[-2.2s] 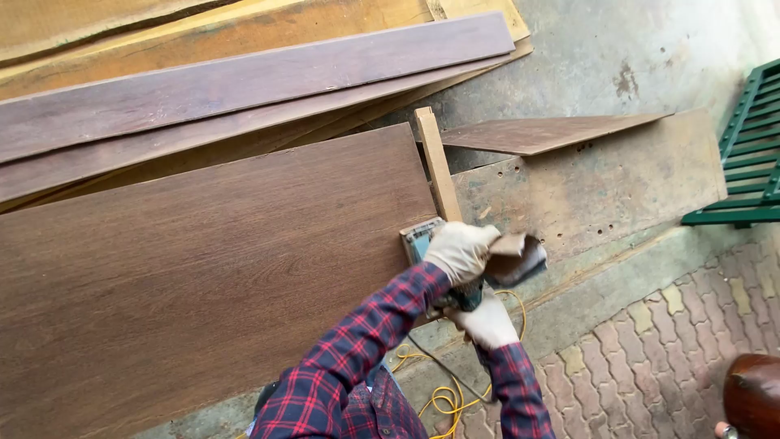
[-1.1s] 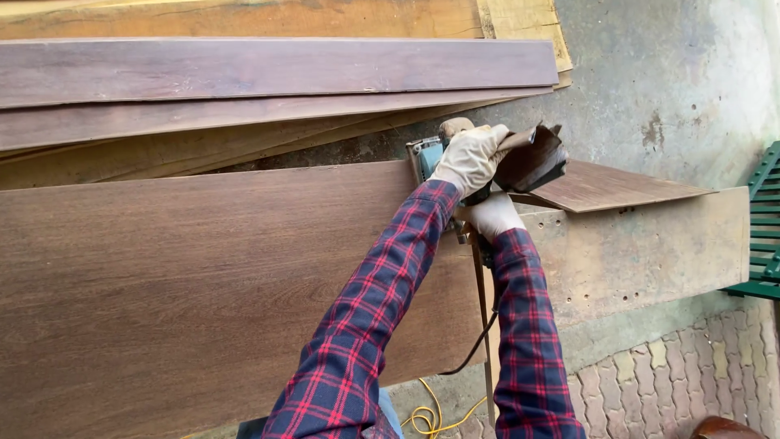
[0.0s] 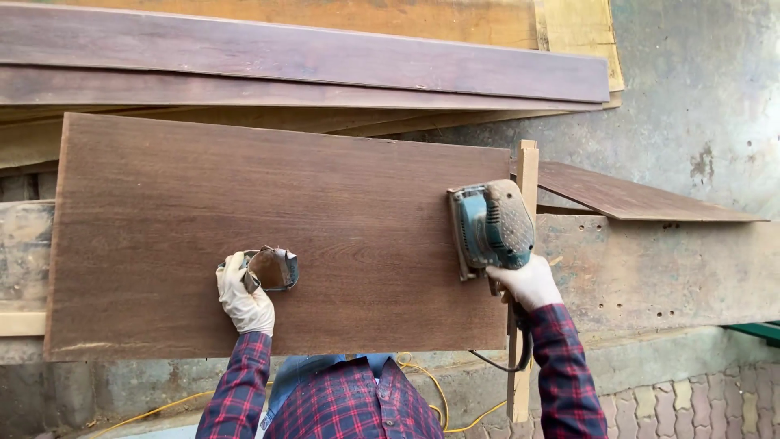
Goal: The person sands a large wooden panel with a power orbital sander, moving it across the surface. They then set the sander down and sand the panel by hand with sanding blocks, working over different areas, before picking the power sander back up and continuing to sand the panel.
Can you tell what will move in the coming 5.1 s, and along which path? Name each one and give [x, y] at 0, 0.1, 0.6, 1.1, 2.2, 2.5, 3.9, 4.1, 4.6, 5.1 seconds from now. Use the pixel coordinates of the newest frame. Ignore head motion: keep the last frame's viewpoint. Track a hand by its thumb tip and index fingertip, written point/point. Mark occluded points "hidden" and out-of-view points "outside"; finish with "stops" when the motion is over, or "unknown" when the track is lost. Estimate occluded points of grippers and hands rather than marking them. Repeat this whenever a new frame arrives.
teal orbital power sander: [491, 228] [486, 241] [341, 260] [456, 222] [478, 256] [490, 186] [340, 232] [381, 230] [486, 197] [445, 192]
folded worn sandpaper sheets: [269, 270] [270, 269] [263, 272] [270, 267] [429, 152] [411, 171] [358, 181] [421, 186] [560, 184] [501, 159]
left hand: [250, 270]/[246, 266] [251, 270]/[247, 268] [247, 273]/[237, 261] [252, 268]/[240, 258] [413, 142]/[408, 141] [398, 165]/[398, 154] [332, 178]/[327, 170] [392, 186]/[399, 180] [531, 174]/[534, 174] [478, 156]/[485, 152]
right hand: [489, 270]/[495, 273] [485, 282]/[493, 285] [362, 301]/[379, 294] [453, 258]/[463, 268] [474, 294]/[483, 293] [483, 218]/[489, 217] [357, 266]/[370, 258] [388, 256]/[401, 252] [485, 238]/[496, 246] [445, 224]/[460, 238]

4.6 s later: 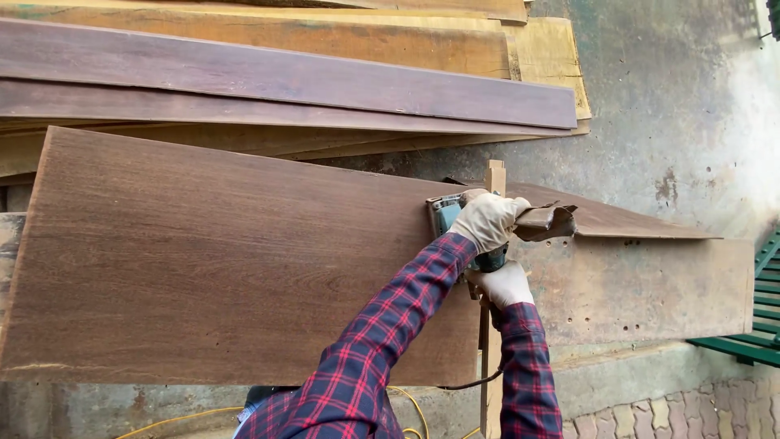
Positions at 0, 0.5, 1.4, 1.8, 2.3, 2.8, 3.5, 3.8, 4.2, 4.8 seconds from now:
teal orbital power sander: [469, 232] [426, 228] [426, 288] [285, 317] [442, 294] [418, 333] [286, 387] [400, 382] [483, 331] [480, 343]
folded worn sandpaper sheets: [544, 222] [483, 196] [492, 268] [296, 267] [505, 256] [485, 311] [311, 334] [448, 350] [549, 301] [520, 305]
left hand: [515, 211]/[518, 210] [460, 192]/[466, 189] [467, 261]/[457, 260] [272, 275]/[268, 269] [473, 247]/[482, 241] [461, 302]/[461, 294] [287, 335]/[280, 332] [427, 346]/[426, 339] [526, 301]/[520, 302] [493, 316]/[492, 310]
right hand: [468, 274]/[480, 282] [426, 260]/[442, 274] [430, 322]/[451, 327] [317, 342]/[321, 331] [451, 324]/[468, 329] [423, 363]/[442, 370] [315, 421]/[322, 407] [406, 407]/[416, 389] [485, 363]/[492, 350] [495, 373]/[500, 350]

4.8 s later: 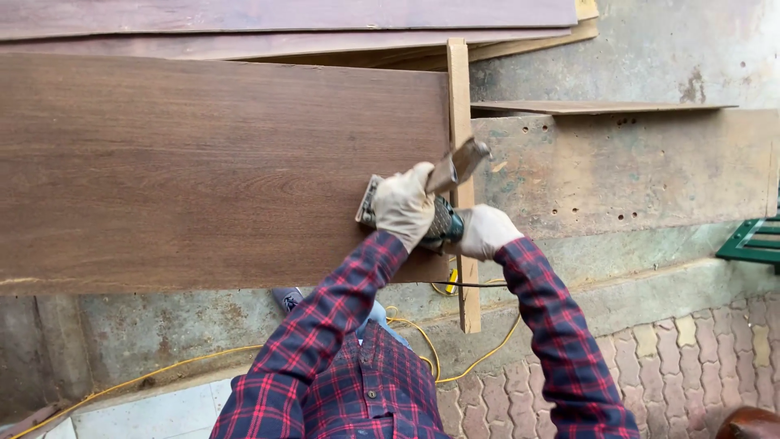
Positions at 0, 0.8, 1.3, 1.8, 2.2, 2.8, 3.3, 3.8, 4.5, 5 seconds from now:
teal orbital power sander: [424, 217] [401, 183] [398, 222] [377, 227] [430, 231] [425, 265] [421, 294] [429, 328] [473, 283] [450, 228]
folded worn sandpaper sheets: [458, 166] [435, 128] [435, 181] [345, 179] [306, 272] [114, 175] [114, 110] [66, 127] [86, 143] [363, 169]
large dark brown wooden panel: [201, 177] [201, 177] [201, 177] [201, 177] [201, 177] [283, 198] [274, 184] [233, 179] [212, 191] [212, 191]
left hand: [432, 183]/[428, 173] [407, 140]/[406, 134] [413, 192]/[409, 185] [316, 192]/[322, 190] [293, 279]/[309, 276] [93, 182]/[98, 188] [100, 102]/[104, 112] [57, 119]/[55, 112] [68, 151]/[66, 145] [333, 175]/[327, 164]
right hand: [443, 250]/[453, 234] [430, 210]/[445, 194] [434, 250]/[438, 229] [379, 265]/[396, 248] [426, 277]/[436, 276] unknown

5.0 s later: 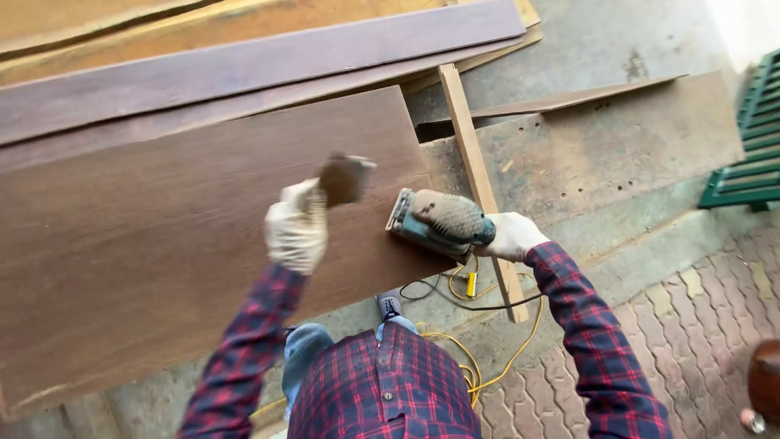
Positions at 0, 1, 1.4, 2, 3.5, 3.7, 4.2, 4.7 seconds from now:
teal orbital power sander: [439, 222] [428, 184] [438, 210] [436, 230] [441, 239] [440, 223] [432, 183] [447, 236]
folded worn sandpaper sheets: [345, 179] [430, 142] [439, 175] [437, 198] [439, 206] [441, 193] [436, 143] [454, 203]
left hand: [317, 191]/[310, 181] [413, 159]/[409, 153] [425, 188]/[420, 182] [422, 209]/[419, 206] [424, 214]/[422, 216] [427, 201]/[423, 204] [419, 151]/[418, 147] [437, 215]/[435, 210]
right hand: [472, 252]/[478, 235] [465, 193]/[453, 180] [471, 220]/[463, 206] [476, 229]/[471, 222] [477, 239]/[469, 229] [476, 225]/[472, 216] [463, 196]/[464, 181] [481, 248]/[477, 228]

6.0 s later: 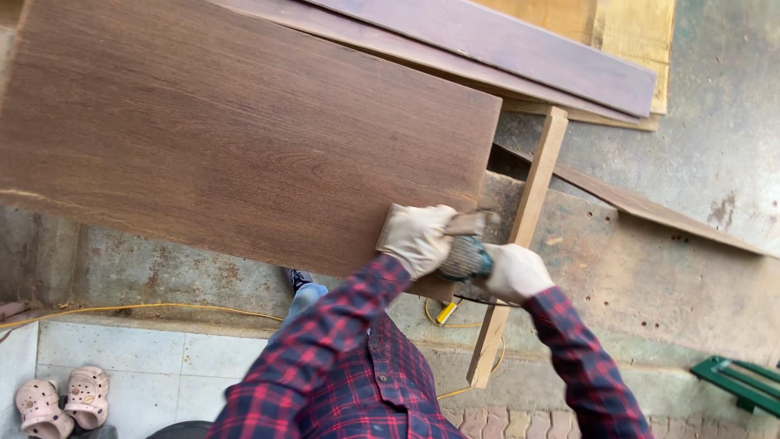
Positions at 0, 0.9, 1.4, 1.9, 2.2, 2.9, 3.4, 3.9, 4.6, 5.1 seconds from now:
teal orbital power sander: [451, 255] [393, 182] [493, 218] [383, 168] [384, 178] [475, 215] [349, 191] [481, 239] [386, 221] [479, 262]
folded worn sandpaper sheets: [470, 223] [407, 136] [523, 180] [395, 120] [395, 129] [501, 180] [358, 141] [506, 205] [396, 178] [504, 230]
left hand: [450, 227]/[451, 220] [388, 138]/[384, 133] [495, 183]/[495, 177] [375, 127]/[370, 120] [375, 137]/[370, 129] [478, 182]/[476, 176] [341, 146]/[336, 139] [482, 204]/[479, 200] [377, 185]/[374, 177] [480, 228]/[474, 229]
right hand: [476, 280]/[481, 262] [421, 209]/[427, 199] [515, 250]/[530, 245] [417, 194]/[422, 185] [419, 203]/[419, 194] [502, 249]/[510, 240] [386, 215]/[389, 205] [505, 273]/[512, 262] [413, 251]/[419, 233] [504, 293]/[513, 284]

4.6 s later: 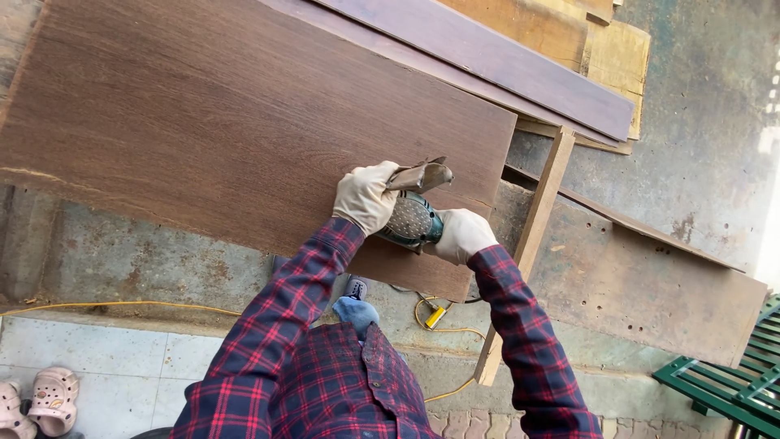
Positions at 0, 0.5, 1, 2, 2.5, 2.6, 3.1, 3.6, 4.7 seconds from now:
teal orbital power sander: [403, 219] [486, 266] [428, 252] [451, 282] [368, 257] [382, 265] [461, 295] [431, 265] [444, 275]
folded worn sandpaper sheets: [419, 177] [517, 236] [446, 216] [474, 253] [375, 211] [390, 225] [481, 266] [447, 226] [429, 202]
left hand: [399, 182]/[397, 174] [493, 232]/[487, 233] [424, 221]/[424, 216] [453, 257]/[448, 252] [352, 217]/[351, 215] [364, 231]/[364, 230] [459, 271]/[458, 267] [426, 231]/[427, 222] [415, 208]/[410, 211]
right hand: [428, 251]/[432, 234] [506, 297]/[513, 289] [452, 281]/[454, 263] [474, 306]/[486, 294] [399, 281]/[403, 263] [414, 289]/[414, 270] [489, 318]/[489, 295] [464, 291]/[453, 268] [460, 316]/[472, 299]

